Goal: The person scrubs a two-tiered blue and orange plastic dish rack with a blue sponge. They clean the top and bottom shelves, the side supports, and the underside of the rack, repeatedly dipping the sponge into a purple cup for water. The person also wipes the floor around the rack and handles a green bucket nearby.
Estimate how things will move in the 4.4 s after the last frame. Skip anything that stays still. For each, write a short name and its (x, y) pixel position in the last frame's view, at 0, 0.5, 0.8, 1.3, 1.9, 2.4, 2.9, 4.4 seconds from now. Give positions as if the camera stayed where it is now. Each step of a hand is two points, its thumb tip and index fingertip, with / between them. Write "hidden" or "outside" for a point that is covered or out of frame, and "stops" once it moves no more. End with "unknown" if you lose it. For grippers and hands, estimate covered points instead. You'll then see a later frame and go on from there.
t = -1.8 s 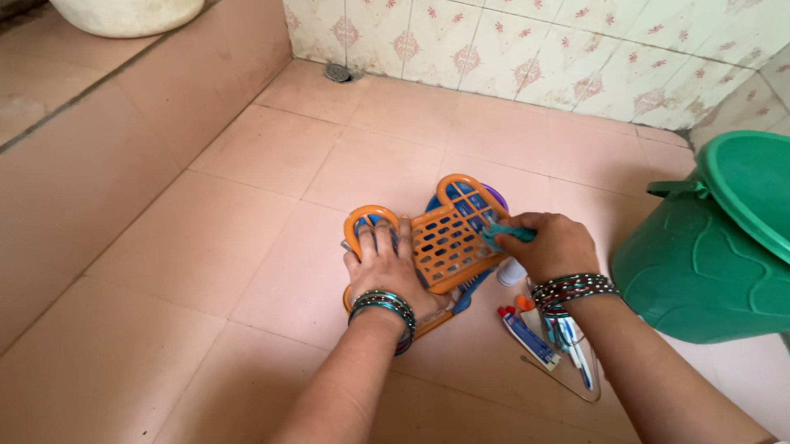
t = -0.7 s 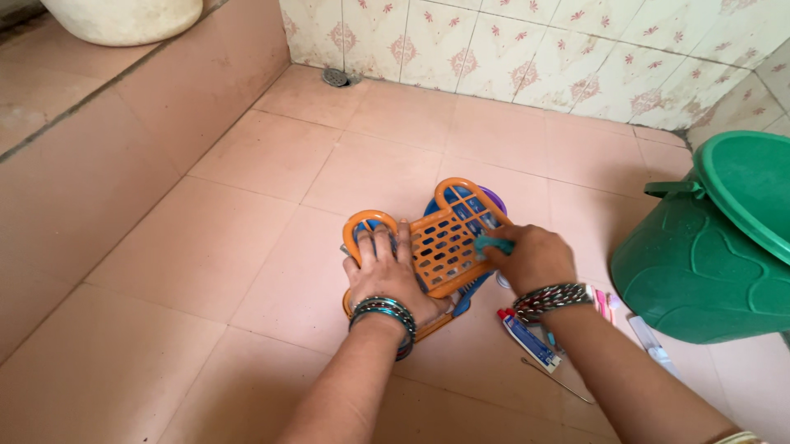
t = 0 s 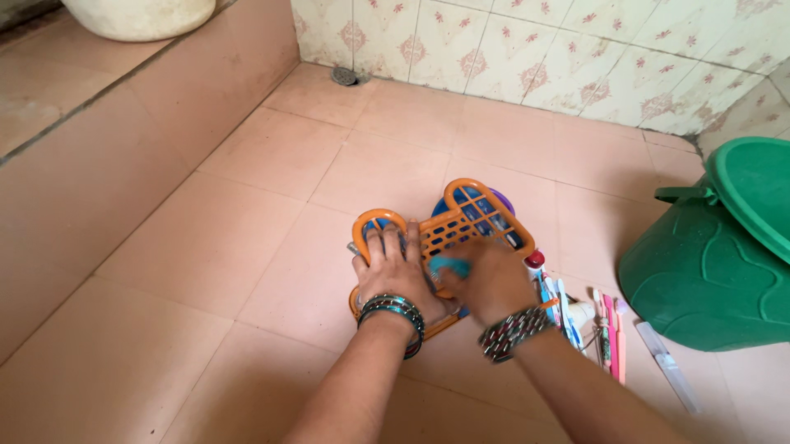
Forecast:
blue sponge: (448, 265) (439, 269) (443, 266) (435, 270) (500, 247) (476, 251) stops
left hand: (462, 306)/(408, 219) (460, 308)/(408, 218) (460, 307)/(407, 218) (456, 306)/(407, 218) (464, 326)/(404, 227) (461, 309)/(412, 223) stops
right hand: (442, 274)/(453, 257) (440, 277)/(448, 258) (440, 276)/(449, 256) (433, 276)/(443, 257) (491, 251)/(501, 243) (464, 261)/(473, 249) (456, 264)/(461, 250) (462, 261)/(471, 246)

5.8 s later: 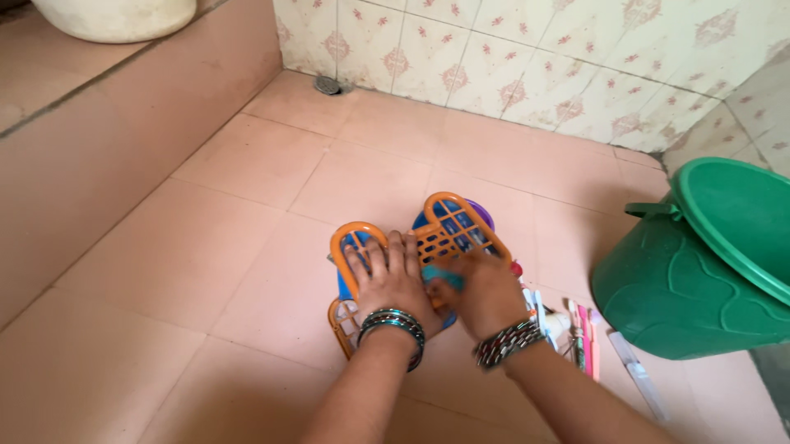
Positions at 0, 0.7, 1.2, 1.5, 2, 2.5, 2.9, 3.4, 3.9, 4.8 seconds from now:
blue sponge: (442, 276) (480, 260) (428, 293) (429, 296) (442, 267) (435, 263) (430, 264) (444, 259) (420, 273) (422, 274)
left hand: (447, 303)/(404, 229) (434, 323)/(392, 232) (431, 311)/(389, 229) (432, 309)/(389, 229) (445, 315)/(387, 233) (440, 313)/(386, 232) stops
right hand: (444, 280)/(451, 264) (471, 264)/(479, 254) (428, 297)/(435, 276) (427, 300)/(434, 279) (434, 270)/(440, 254) (424, 268)/(430, 253) (432, 272)/(439, 257) (431, 266)/(439, 252) (421, 276)/(428, 260) (419, 280)/(424, 263)

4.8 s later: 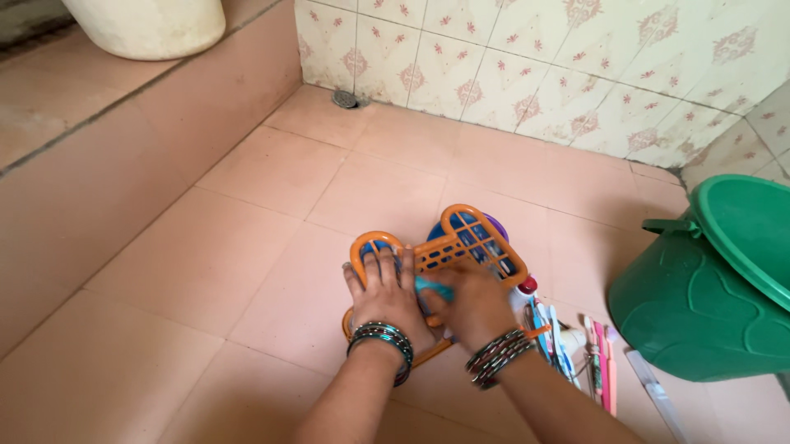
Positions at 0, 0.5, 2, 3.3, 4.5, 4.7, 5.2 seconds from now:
orange and blue plastic rack: (432, 279) (435, 281) (433, 278) (434, 277) (448, 282) (445, 278) (442, 280)
blue sponge: (432, 287) (497, 270) (448, 271) (448, 275) (449, 277) (456, 261) (432, 260)
left hand: (446, 328)/(402, 244) (473, 335)/(411, 243) (460, 314)/(415, 235) (470, 322)/(417, 237) (451, 311)/(420, 234) (459, 324)/(416, 242) (451, 309)/(425, 229)
right hand: (429, 293)/(434, 276) (490, 270)/(495, 262) (447, 279)/(452, 264) (451, 274)/(456, 259) (445, 280)/(449, 262) (459, 275)/(460, 255) (447, 275)/(443, 257)

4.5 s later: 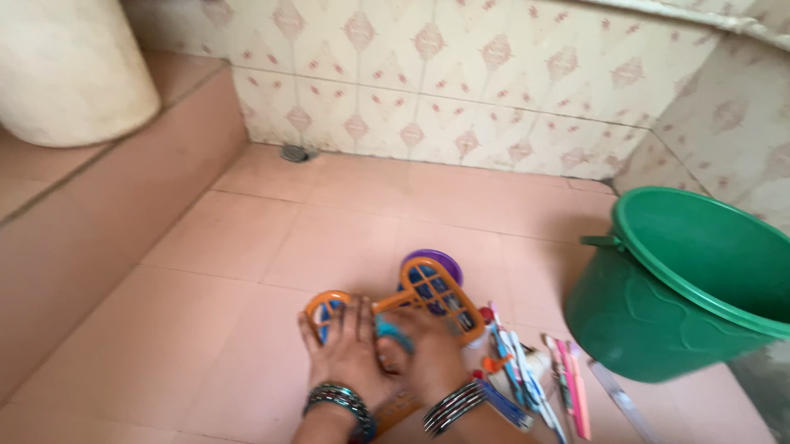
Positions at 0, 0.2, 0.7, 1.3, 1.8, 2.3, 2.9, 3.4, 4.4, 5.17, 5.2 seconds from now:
blue sponge: (391, 332) (398, 313) (374, 317) (395, 310) (401, 313) (386, 336) (449, 311) (409, 319) (404, 315) (375, 331) (382, 324)
left hand: (399, 365)/(359, 292) (408, 378)/(358, 299) (399, 363)/(362, 287) (413, 387)/(358, 281) (414, 389)/(354, 282) (417, 384)/(356, 282) (422, 386)/(361, 289) (417, 386)/(357, 296) (415, 384)/(351, 294) (397, 395)/(335, 300) (397, 394)/(334, 300)
right hand: (387, 335)/(389, 317) (403, 327)/(402, 307) (390, 329)/(385, 312) (397, 323)/(397, 307) (392, 323)/(390, 305) (381, 340)/(378, 321) (440, 300)/(444, 291) (408, 326)/(412, 313) (403, 323)/(408, 311) (375, 336)/(377, 318) (375, 334)/(377, 316)

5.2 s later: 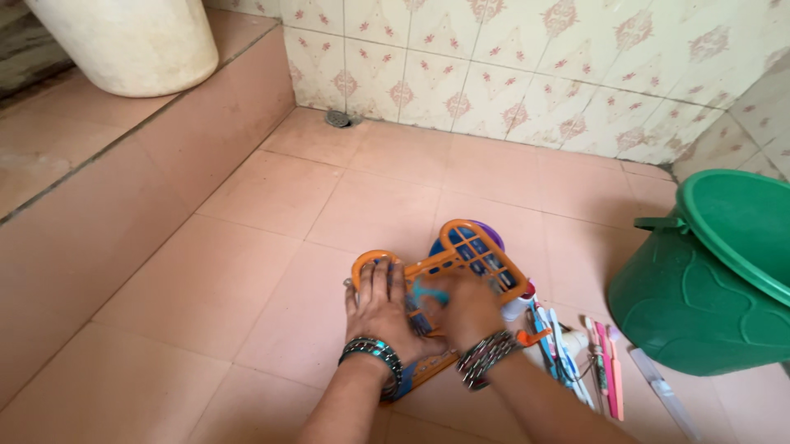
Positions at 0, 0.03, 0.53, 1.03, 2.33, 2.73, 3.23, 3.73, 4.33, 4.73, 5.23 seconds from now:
blue sponge: (427, 294) (434, 287) (424, 301) (414, 287) (457, 268) (478, 281) (445, 275) (439, 281) (428, 286) (521, 282) (449, 274)
left hand: (448, 355)/(391, 260) (448, 354)/(390, 260) (449, 355)/(387, 261) (447, 357)/(387, 261) (446, 357)/(383, 263) (445, 372)/(390, 273) (453, 356)/(398, 265) (458, 357)/(402, 264) (454, 357)/(399, 265) (454, 339)/(400, 261) (365, 281)/(333, 270)
right hand: (427, 298)/(429, 282) (427, 297)/(429, 280) (426, 305)/(426, 289) (412, 291)/(417, 277) (452, 272)/(458, 263) (476, 270)/(479, 263) (443, 281)/(446, 267) (445, 287)/(450, 269) (438, 294)/(439, 274) (529, 249)/(507, 264) (447, 268)/(450, 253)

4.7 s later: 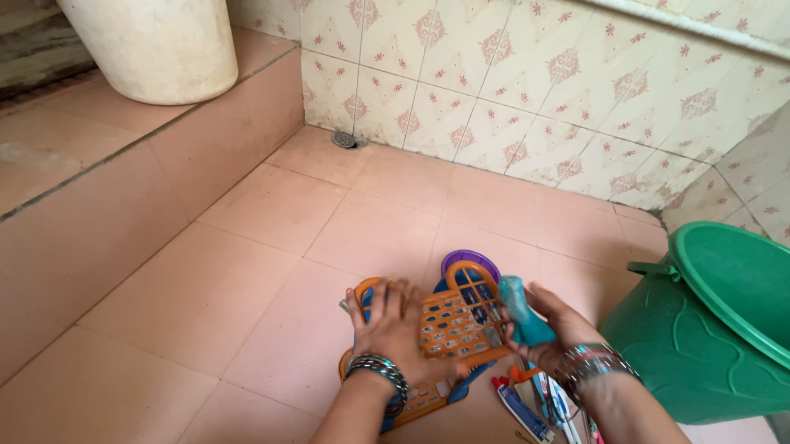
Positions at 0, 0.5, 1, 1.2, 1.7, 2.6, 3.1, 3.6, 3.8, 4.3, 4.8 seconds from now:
blue sponge: (525, 314) (456, 303) (416, 298) (425, 298) (440, 324) (418, 301) (408, 290) (416, 290) (382, 280) (376, 342) (367, 348)
left hand: (460, 367)/(409, 287) (372, 305)/(341, 292) (374, 305)/(356, 297) (373, 305)/(356, 299) (332, 304)/(363, 300) (363, 311)/(374, 318) (371, 306)/(377, 327) (384, 311)/(380, 324) (385, 313)/(381, 327) (307, 308)/(366, 305) (295, 316)/(361, 291)
right hand: (534, 283)/(511, 296) (454, 297)/(457, 282) (435, 307)/(428, 288) (442, 307)/(431, 289) (435, 336)/(431, 310) (411, 281)/(408, 272) (415, 295)/(406, 281) (416, 296)/(410, 279) (384, 285)/(376, 270) (379, 350)/(364, 332) (372, 358)/(354, 338)

